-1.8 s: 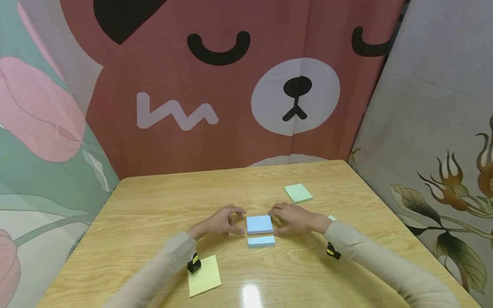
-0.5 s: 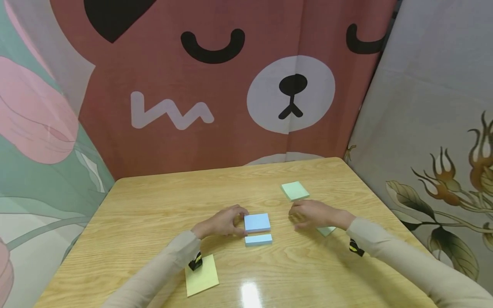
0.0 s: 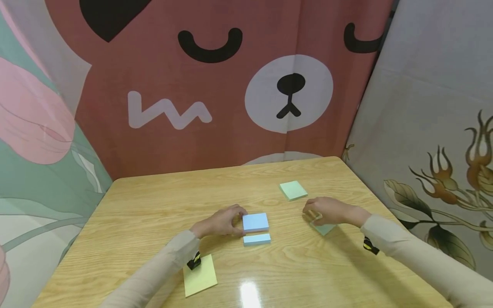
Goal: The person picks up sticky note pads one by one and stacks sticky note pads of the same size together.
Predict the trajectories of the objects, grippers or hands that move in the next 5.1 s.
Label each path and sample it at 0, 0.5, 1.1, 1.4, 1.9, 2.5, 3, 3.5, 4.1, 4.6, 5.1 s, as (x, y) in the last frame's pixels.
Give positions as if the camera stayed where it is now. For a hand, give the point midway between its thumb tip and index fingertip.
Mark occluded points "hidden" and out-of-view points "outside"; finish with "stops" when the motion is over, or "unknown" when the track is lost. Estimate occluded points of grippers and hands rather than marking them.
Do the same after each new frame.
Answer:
light green sticky note pad: (324, 224) (324, 224) (324, 224) (321, 224) (320, 224) (321, 223) (319, 221) (312, 219) (307, 218) (300, 216) (292, 214)
right hand: (310, 219) (323, 223) (327, 226) (325, 228) (325, 228) (324, 226) (321, 224) (315, 219) (309, 219) (301, 217) (295, 215)

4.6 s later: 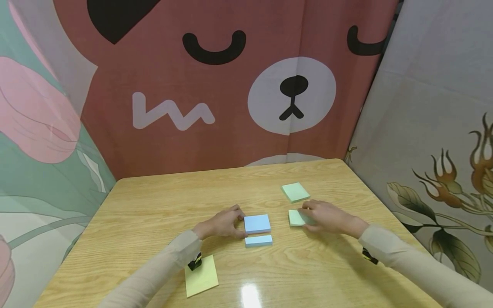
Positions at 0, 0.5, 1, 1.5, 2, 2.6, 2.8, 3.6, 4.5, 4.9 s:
light green sticky note pad: (302, 217) (294, 215) (285, 216) (280, 216) (270, 216) (264, 218) (262, 219) (257, 221) stops
right hand: (303, 219) (296, 217) (287, 218) (281, 218) (272, 219) (266, 221) (265, 221) (258, 223) stops

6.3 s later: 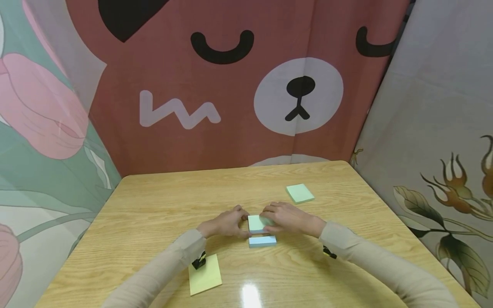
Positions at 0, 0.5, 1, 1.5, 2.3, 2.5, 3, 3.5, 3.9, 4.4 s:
left hand: (253, 228) (252, 227) (245, 228) (239, 232) (229, 246) (227, 247) (223, 254) (221, 260) (220, 267) (219, 270)
right hand: (264, 224) (264, 221) (265, 218) (269, 215) (278, 207) (279, 206) (285, 202) (292, 200) (297, 200) (299, 201)

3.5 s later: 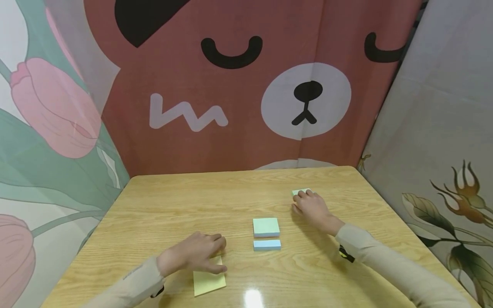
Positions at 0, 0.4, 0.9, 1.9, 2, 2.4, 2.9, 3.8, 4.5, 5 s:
left hand: (226, 262) (224, 269) (223, 272) (221, 275) (221, 275) (222, 274) stops
right hand: (297, 204) (303, 204) (305, 205) stops

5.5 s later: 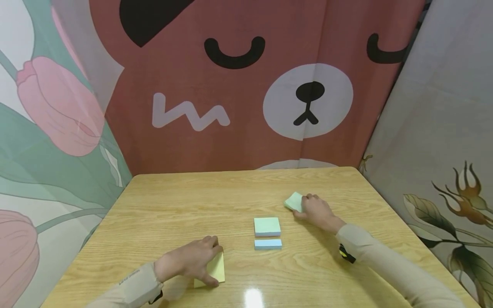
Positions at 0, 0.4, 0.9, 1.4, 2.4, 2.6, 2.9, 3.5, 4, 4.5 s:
light green sticky note pad: (297, 202) (293, 203) (289, 202) (285, 198) (275, 200) (273, 201) (271, 202) (268, 205) stops
right hand: (302, 208) (298, 209) (294, 207) (289, 202) (277, 203) (275, 204) (273, 206) (269, 210) (265, 210) (268, 206)

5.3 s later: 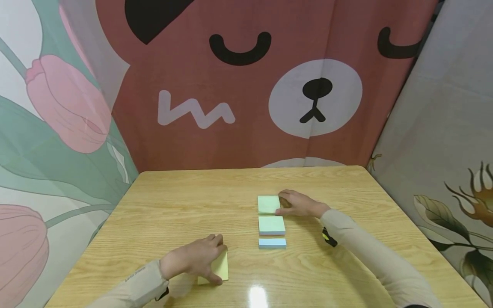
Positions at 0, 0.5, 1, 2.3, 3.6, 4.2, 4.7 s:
left hand: (226, 269) (225, 270) (226, 270) (222, 261) (222, 261) (222, 259) (223, 256)

